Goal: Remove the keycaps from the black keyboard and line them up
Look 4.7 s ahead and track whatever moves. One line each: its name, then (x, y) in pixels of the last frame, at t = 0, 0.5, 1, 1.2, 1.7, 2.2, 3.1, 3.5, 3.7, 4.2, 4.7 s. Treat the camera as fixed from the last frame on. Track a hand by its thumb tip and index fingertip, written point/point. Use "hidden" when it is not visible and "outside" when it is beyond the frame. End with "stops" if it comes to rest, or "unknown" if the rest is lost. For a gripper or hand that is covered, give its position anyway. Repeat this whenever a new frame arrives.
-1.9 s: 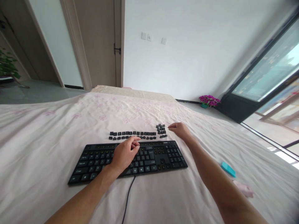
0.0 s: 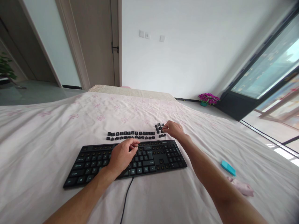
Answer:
wire keycap puller: hidden hidden hidden hidden hidden hidden hidden hidden (170, 123) (163, 134) (152, 138)
right hand: (164, 130)/(164, 130) (159, 132)/(159, 130) (162, 129)/(162, 129) (167, 131)/(166, 130) (169, 133)/(168, 133) (165, 134)/(165, 133) (161, 136)/(160, 135) (162, 131)/(162, 132) (163, 125)/(157, 132) (152, 133)/(152, 140) (143, 137)/(147, 145)

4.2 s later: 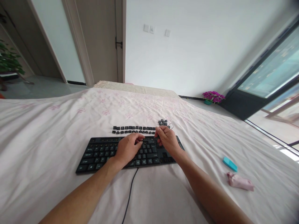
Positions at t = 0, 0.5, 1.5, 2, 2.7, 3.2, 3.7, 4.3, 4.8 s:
wire keycap puller: (167, 129) (156, 132) (152, 141) (152, 134) hidden hidden hidden hidden hidden
wide black keycap: (151, 141) (150, 141) (148, 140) (148, 135) (162, 122) (160, 127) stops
left hand: (141, 142)/(144, 139) (141, 143)/(144, 138) (153, 141)/(151, 140) (148, 139)/(149, 131) (147, 141)/(151, 135) (148, 141)/(151, 136) stops
right hand: (157, 127)/(157, 134) (148, 131)/(152, 139) (157, 137)/(155, 144) (153, 132)/(151, 133) (163, 122)/(164, 123) (162, 125)/(163, 126) stops

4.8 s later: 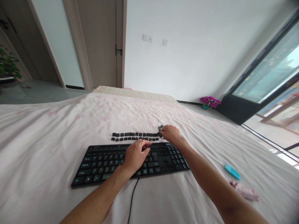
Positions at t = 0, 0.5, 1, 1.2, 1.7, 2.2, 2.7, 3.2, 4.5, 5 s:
right hand: (162, 132)/(163, 133) (169, 130)/(167, 130) (171, 133)/(170, 132) (172, 133)/(172, 132) (169, 132)/(169, 130) (170, 132)/(170, 131) (166, 133)/(166, 132) (164, 134)/(165, 134) (164, 133)/(164, 133) (174, 131)/(173, 131)

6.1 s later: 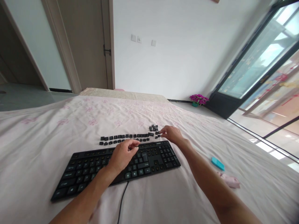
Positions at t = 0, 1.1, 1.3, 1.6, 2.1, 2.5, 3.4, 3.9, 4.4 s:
left hand: (136, 148)/(140, 144) (109, 147)/(111, 147) stops
right hand: (162, 135)/(161, 133) (160, 137)/(159, 135) (161, 130)/(160, 129) (159, 128)/(159, 127) (163, 129)/(162, 128) (157, 128)/(157, 128) (154, 128)/(155, 128) (155, 129)/(156, 128) (158, 127)/(157, 127)

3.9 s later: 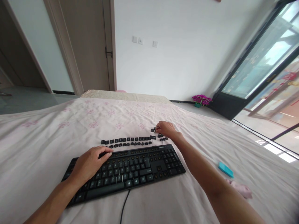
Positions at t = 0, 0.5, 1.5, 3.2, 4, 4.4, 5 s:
small black keycap: (153, 130) (153, 130) (153, 130) hidden (158, 127) hidden hidden
right hand: (157, 132)/(158, 131) (160, 130)/(159, 130) (164, 128)/(163, 127) unknown

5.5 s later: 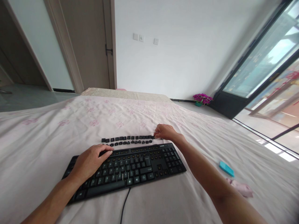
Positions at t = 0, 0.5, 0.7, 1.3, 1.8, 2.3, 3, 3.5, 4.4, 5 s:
wire keycap puller: hidden (172, 124) (183, 134) (184, 149) (183, 149) (183, 149) (184, 148) (186, 145) (185, 140) (183, 141)
left hand: (110, 151)/(113, 150) (107, 147)/(110, 146) (104, 146)/(106, 143) (70, 159)/(79, 152) (72, 160)/(81, 155) (74, 159)/(84, 153) (80, 155)/(90, 151) (84, 155)/(90, 151) stops
right hand: (157, 137)/(156, 136) (171, 121)/(167, 126) (188, 123)/(177, 129) (190, 139)/(180, 141) (191, 139)/(179, 142) (191, 139)/(180, 142) (190, 137)/(180, 141) (191, 137)/(187, 139) (190, 138)/(185, 138) (187, 138)/(183, 138)

